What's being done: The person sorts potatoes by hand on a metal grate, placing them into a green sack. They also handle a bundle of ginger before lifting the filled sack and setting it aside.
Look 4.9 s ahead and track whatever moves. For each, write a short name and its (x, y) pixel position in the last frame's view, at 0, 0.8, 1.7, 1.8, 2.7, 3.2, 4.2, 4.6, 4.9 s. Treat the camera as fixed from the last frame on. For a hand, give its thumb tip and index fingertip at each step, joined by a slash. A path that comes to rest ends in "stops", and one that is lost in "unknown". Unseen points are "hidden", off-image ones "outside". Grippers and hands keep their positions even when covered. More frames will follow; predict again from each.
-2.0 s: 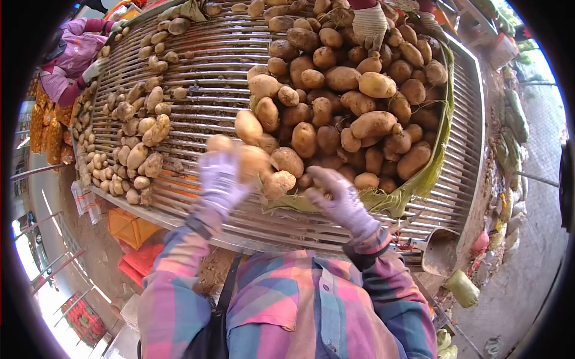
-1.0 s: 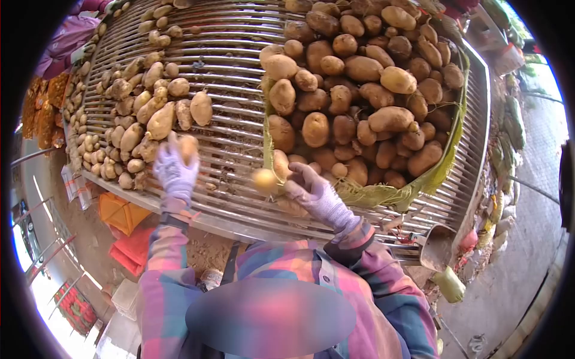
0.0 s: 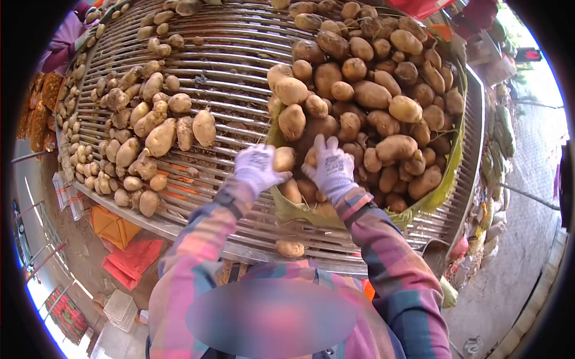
plump scuffed potato: (284, 159) (199, 156) (168, 177) stops
pale potato with a knob: (292, 121) (285, 119) (240, 140) (215, 155) (219, 147) stops
long knobbly potato: (372, 94) (372, 94) (372, 94) (372, 94) (290, 158) (249, 189) hidden hidden hidden
large lumpy brown potato: (395, 148) (395, 148) (383, 156) (377, 149) (367, 117) (234, 243) hidden hidden hidden
yellowish oval potato: (405, 109) (405, 109) (405, 109) (405, 109) (405, 109) (405, 109) (405, 109) (405, 109) (403, 122)
left hand: (289, 176)/(270, 156) (235, 186)/(237, 189) (246, 151)/(229, 142) (240, 156)/(230, 145) (264, 141)/(300, 147) (188, 240)/(207, 217) (202, 239)/(199, 238) (211, 228)/(207, 235) (212, 222)/(207, 229)
right hand: (306, 168)/(320, 145) (268, 134)/(269, 127) (375, 170)/(387, 148) (366, 161)/(365, 159) (376, 107)/(370, 113) (277, 237)/(283, 241) (355, 258)/(356, 264) (391, 212)/(395, 202) (396, 144)/(414, 128)

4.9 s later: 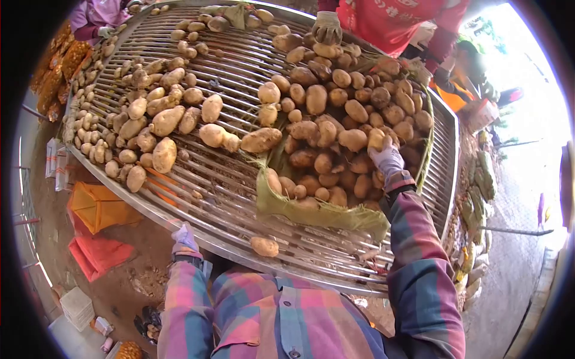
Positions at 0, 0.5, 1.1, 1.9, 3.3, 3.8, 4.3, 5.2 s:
long rough potato: (261, 140) (261, 140) (257, 135) (149, 186) hidden hidden hidden hidden
yellowish oval potato: (377, 139) (368, 143) (300, 155) (218, 179) hidden hidden hidden hidden
pair of pale potatoes with fibres: (269, 103) (269, 103) (269, 103) (269, 103) (269, 103) (271, 93) (224, 101) hidden
large oblong brown potato: (316, 99) (316, 99) (316, 99) (316, 99) (316, 99) (315, 95) (299, 80) (247, 170)
left hand: (189, 222)/(183, 230) (185, 225)/(186, 229) (265, 152)/(268, 126) (138, 189)/(164, 170) (166, 148)/(170, 145) (282, 94)/(262, 83) (201, 84)/(219, 82) unknown
right hand: (369, 149)/(386, 138) (360, 138)/(371, 129) (283, 117)/(282, 121) (207, 190)/(203, 176) (316, 97)/(324, 102) (305, 104)/(327, 92) (307, 74)/(299, 82) (273, 165)/(247, 171)

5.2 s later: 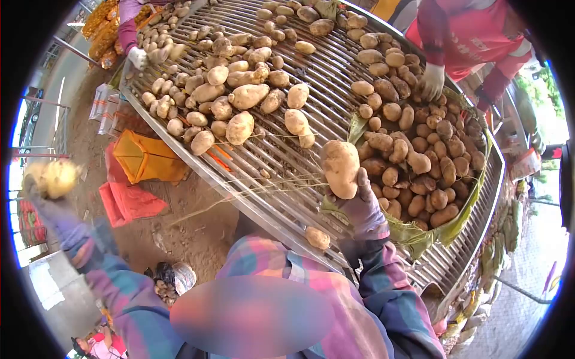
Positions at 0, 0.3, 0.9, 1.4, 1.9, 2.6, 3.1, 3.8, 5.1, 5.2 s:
pair of pale potatoes with fibres: (54, 178) (200, 165) (247, 188) (130, 186) hidden hidden hidden hidden hidden hidden
large oblong brown potato: (341, 168) (324, 174) (263, 191) (287, 195) (161, 189) hidden hidden hidden hidden hidden
large smooth pale potato: hidden hidden hidden hidden hidden hidden (370, 216) (366, 218) (380, 169) (370, 164)
large broad smooth potato: hidden hidden hidden hidden hidden hidden (402, 232) (390, 208) (457, 234) (469, 233)
left hand: (37, 181)/(39, 169) (193, 143)/(232, 136) (228, 181)/(252, 182) (113, 188)/(129, 174) (144, 179)/(159, 172) (340, 196)/(343, 181) (354, 235)/(356, 227) (358, 230)/(359, 210) (393, 167)/(398, 157) (370, 145)/(391, 149)
right hand: (366, 170)/(336, 168) (344, 193)/(327, 158) (267, 204)/(276, 172) (293, 183)/(283, 183) (244, 189)/(244, 186) (421, 206)/(429, 199) (421, 233)/(429, 236) (399, 218)/(404, 217) (471, 242)/(464, 218) (482, 233)/(474, 206)

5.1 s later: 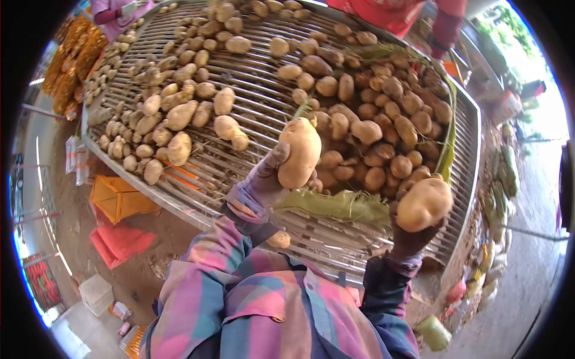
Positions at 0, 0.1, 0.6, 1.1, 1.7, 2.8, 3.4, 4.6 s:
large smooth pale potato: (299, 153) (284, 151) (204, 176) (184, 188) (184, 188) (184, 188) (184, 188) hidden
large broad smooth potato: (424, 205) (432, 202) (248, 170) (215, 196) (236, 211) (147, 225) hidden hidden
left hand: (292, 148)/(311, 133) (253, 134)/(294, 128) (165, 166)/(198, 163) (189, 173)/(222, 171) (211, 198)/(243, 187) (125, 226)/(140, 214) (167, 164)/(170, 166) (118, 175)/(117, 176)
right hand: (443, 211)/(428, 183) (451, 199)/(431, 166) (245, 164)/(250, 148) (208, 166)/(211, 160) (244, 168)/(231, 178) (288, 158)/(290, 151) (224, 182)/(225, 173) (235, 195)/(234, 190)

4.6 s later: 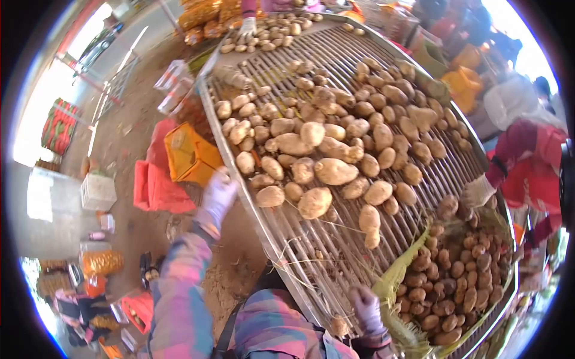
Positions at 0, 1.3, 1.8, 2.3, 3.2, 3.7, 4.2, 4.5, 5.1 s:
twine-wrapped bundle: (234, 77) (234, 77) (226, 70) (253, 79) (406, 143) (344, 87) (314, 170) (275, 111) (355, 193)
pale potato with a knob: (369, 223) (294, 82) (275, 81) (275, 81) (275, 81) (275, 81) hidden hidden hidden
left hand: (239, 179)/(235, 176) (264, 73)/(260, 59) (237, 76)/(231, 76) (247, 100)/(246, 98) (277, 183)/(268, 163) (277, 183)/(268, 159) (266, 193)/(275, 175) (250, 136)/(259, 116) (283, 199)/(282, 189)
right hand: (353, 293)/(353, 288) (302, 79)/(313, 68) (287, 148)/(296, 135) (289, 142)/(297, 129) (388, 133)/(402, 139) (342, 77)/(345, 74) (296, 182)/(314, 172) (261, 112)/(277, 105) (344, 206)/(361, 195)

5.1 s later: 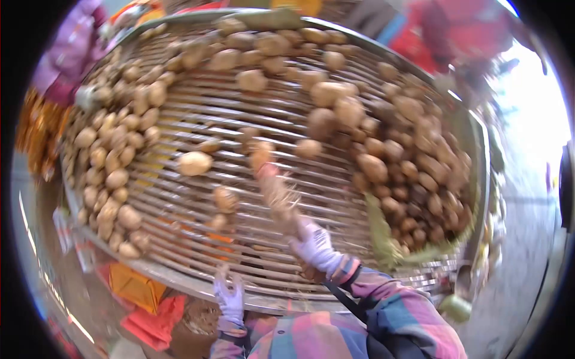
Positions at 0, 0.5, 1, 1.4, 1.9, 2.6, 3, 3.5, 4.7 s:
twine-wrapped bundle: (283, 206) (268, 273) stops
green woven sack: (395, 254) (395, 254) (403, 243) (402, 243) (407, 250) stops
large tan potato: hidden (476, 233) (475, 223) (468, 226) (464, 224) (467, 261) (447, 262) (420, 274) hidden
small yellow potato: hidden (456, 207) (456, 207) (456, 207) (456, 207) (456, 207) (455, 207) (421, 249) hidden
long bumpy potato: hidden (457, 172) (457, 172) (457, 172) (457, 172) (457, 172) (457, 172) (457, 172) (388, 233)
left hand: (236, 275)/(225, 267) (272, 278)/(250, 273) (392, 288)/(387, 278) (393, 288)/(385, 281) (398, 282)/(394, 275) (462, 247)/(457, 241) (439, 247)/(440, 249) (418, 257)/(416, 248) (391, 234)/(397, 218)
right hand: (288, 241)/(292, 213) (406, 271)/(406, 259) (467, 218)/(475, 212) (465, 216)/(470, 211) (461, 213)/(468, 206) (470, 237)/(464, 227) (451, 212)/(455, 205) (465, 184)/(469, 180) (450, 177)/(446, 169)

